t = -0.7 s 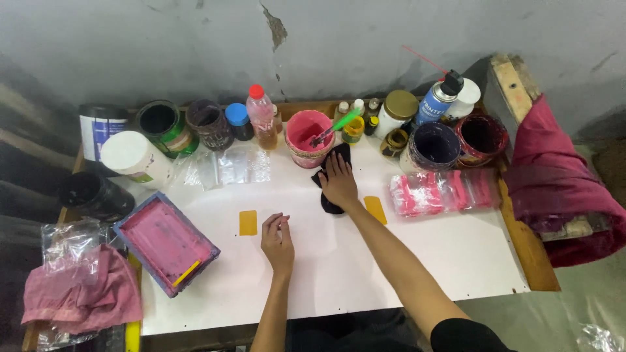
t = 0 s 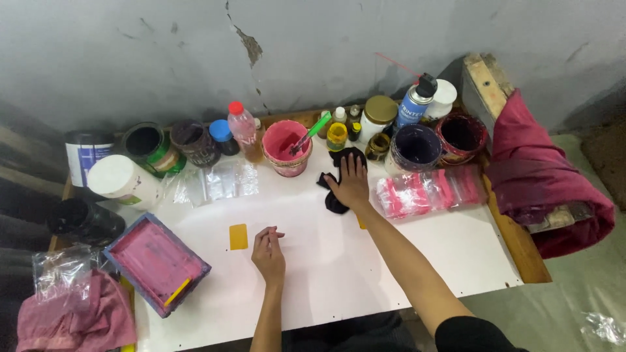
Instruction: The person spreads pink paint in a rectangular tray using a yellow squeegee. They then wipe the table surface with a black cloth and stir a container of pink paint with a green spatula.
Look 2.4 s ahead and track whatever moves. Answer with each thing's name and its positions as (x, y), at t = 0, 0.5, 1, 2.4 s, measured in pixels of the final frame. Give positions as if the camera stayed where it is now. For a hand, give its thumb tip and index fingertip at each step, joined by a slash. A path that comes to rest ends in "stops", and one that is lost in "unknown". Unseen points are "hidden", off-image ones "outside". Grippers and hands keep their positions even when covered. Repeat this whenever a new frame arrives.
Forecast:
black cloth: (342, 180) (385, 256) (445, 242) (319, 261)
left hand: (271, 231)/(282, 236) (268, 234)/(285, 239) (272, 236)/(287, 241) (296, 241)/(296, 250)
right hand: (324, 177)/(343, 160) (370, 258)/(378, 230) (424, 232)/(452, 228) (328, 231)/(327, 242)

